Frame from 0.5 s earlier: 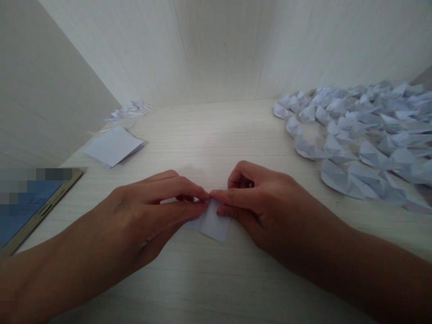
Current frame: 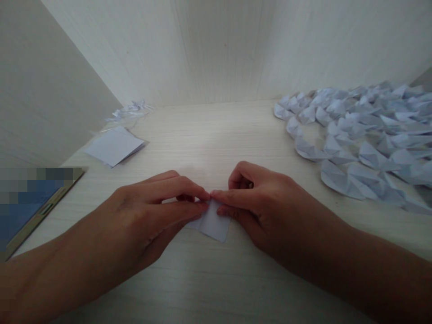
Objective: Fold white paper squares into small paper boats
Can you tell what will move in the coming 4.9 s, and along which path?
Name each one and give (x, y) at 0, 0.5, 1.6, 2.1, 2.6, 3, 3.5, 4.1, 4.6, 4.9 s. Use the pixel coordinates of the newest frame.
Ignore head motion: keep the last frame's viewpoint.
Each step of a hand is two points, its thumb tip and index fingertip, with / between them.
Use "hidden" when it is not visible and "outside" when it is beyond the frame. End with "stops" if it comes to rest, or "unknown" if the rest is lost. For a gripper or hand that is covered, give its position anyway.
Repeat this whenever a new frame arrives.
small folded white paper: (212, 220) (212, 220) (212, 218) (210, 217) (211, 218) (209, 220) (223, 211) (224, 212) (224, 213) (228, 213)
right hand: (223, 201)/(213, 211) (223, 203)/(215, 211) (219, 207)/(223, 206) (225, 208)/(221, 207) (223, 208)/(222, 209) (220, 209)/(215, 206) (233, 197)/(208, 192) (231, 211)/(224, 185) (226, 194)/(228, 179) (234, 192)/(227, 181)

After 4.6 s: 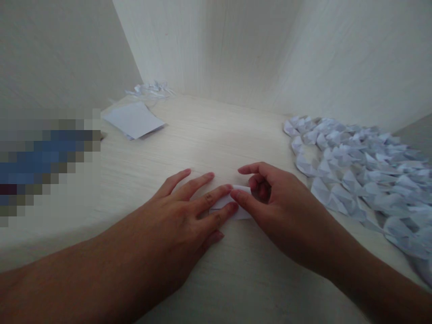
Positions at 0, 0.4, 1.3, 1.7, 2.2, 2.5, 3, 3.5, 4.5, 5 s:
small folded white paper: (231, 201) (235, 201) (234, 204) (233, 209) (229, 211) (226, 208) (224, 210) (223, 210) (220, 202) (222, 208)
left hand: (217, 224)/(239, 206) (221, 222)/(237, 203) (216, 215)/(234, 203) (217, 203)/(233, 195) (219, 215)/(222, 203) (218, 209)/(216, 210) (215, 207)/(217, 211) (208, 215)/(217, 222) (213, 221)/(218, 228) (217, 239)/(234, 220)
right hand: (236, 186)/(238, 174) (242, 186)/(237, 176) (244, 188)/(240, 188) (244, 194)/(240, 192) (238, 196)/(238, 195) (233, 211)/(221, 207) (241, 211)/(227, 213) (237, 208)/(223, 219) (233, 213)/(215, 214) (231, 232)/(214, 209)

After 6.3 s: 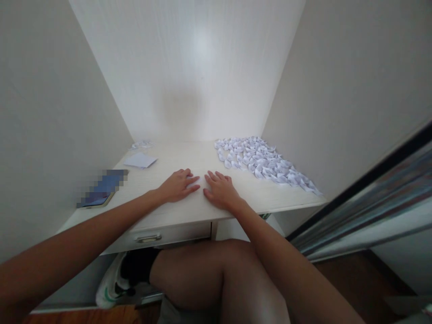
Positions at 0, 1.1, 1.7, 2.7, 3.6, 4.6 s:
small folded white paper: (194, 184) (193, 182) (192, 181) (205, 170) (205, 169) (202, 175)
left hand: (198, 187)/(200, 179) (197, 178)/(189, 183) (199, 173)/(194, 172) (206, 174)/(203, 162) (207, 175)/(202, 165) (207, 178)/(203, 170)
right hand: (205, 189)/(205, 176) (203, 184)/(202, 181) (208, 181)/(210, 170) (208, 170)/(207, 162) (208, 172)/(209, 161) (207, 175)/(205, 171)

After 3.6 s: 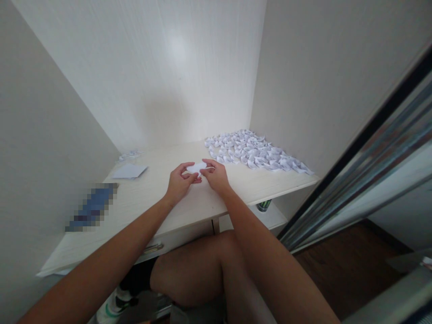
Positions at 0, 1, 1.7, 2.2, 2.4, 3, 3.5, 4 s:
left hand: (200, 173)/(194, 164) (200, 176)/(196, 169) (198, 180)/(196, 170) (197, 174)/(195, 171) (195, 174)/(193, 171) (196, 173)/(195, 172) (194, 170)/(190, 169) (191, 167)/(184, 167)
right hand: (201, 171)/(200, 160) (200, 174)/(197, 170) (202, 174)/(198, 171) (200, 174)/(196, 172) (201, 176)/(195, 172) (199, 172)/(199, 170) (197, 172)/(200, 169) (199, 168)/(201, 167)

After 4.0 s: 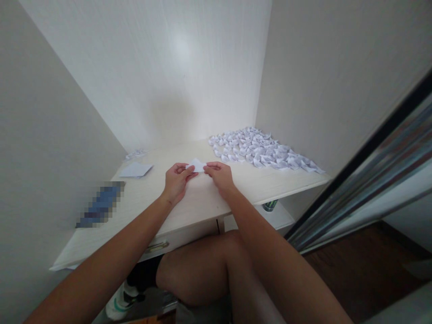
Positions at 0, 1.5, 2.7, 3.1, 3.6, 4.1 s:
small folded white paper: (196, 167) (195, 165) (199, 173) (198, 174) (201, 174) (204, 174)
left hand: (195, 166)/(188, 166) (193, 164)/(184, 163) (190, 168)/(190, 171) (192, 175)/(192, 174) (200, 175)/(196, 177) (198, 174)/(197, 175)
right hand: (203, 167)/(205, 165) (201, 162)/(202, 163) (205, 172)/(206, 168) (206, 173)/(206, 169) (207, 174)/(210, 171) (210, 173)/(210, 171)

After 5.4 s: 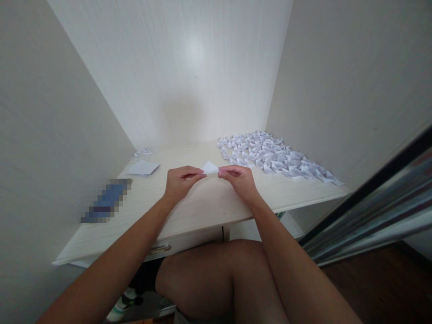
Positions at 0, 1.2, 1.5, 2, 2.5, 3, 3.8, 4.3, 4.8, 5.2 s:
small folded white paper: (211, 168) (209, 166) (207, 166) (205, 164) (203, 163) (204, 166) (209, 176) (208, 177) (209, 182) (211, 184)
left hand: (205, 174)/(203, 173) (204, 167)/(198, 165) (204, 167)/(198, 165) (199, 163)/(193, 158) (197, 162)/(192, 158) (194, 164)/(196, 165) (205, 174)/(204, 171) (207, 172)/(203, 171) (206, 180)/(207, 177) (207, 182)/(209, 180)
right hand: (217, 173)/(219, 170) (210, 168)/(215, 165) (211, 167)/(213, 166) (210, 166)/(210, 167) (210, 164)/(208, 166) (213, 168)/(211, 167) (216, 176)/(215, 173) (215, 176)/(212, 172) (215, 180)/(212, 177) (217, 183)/(213, 181)

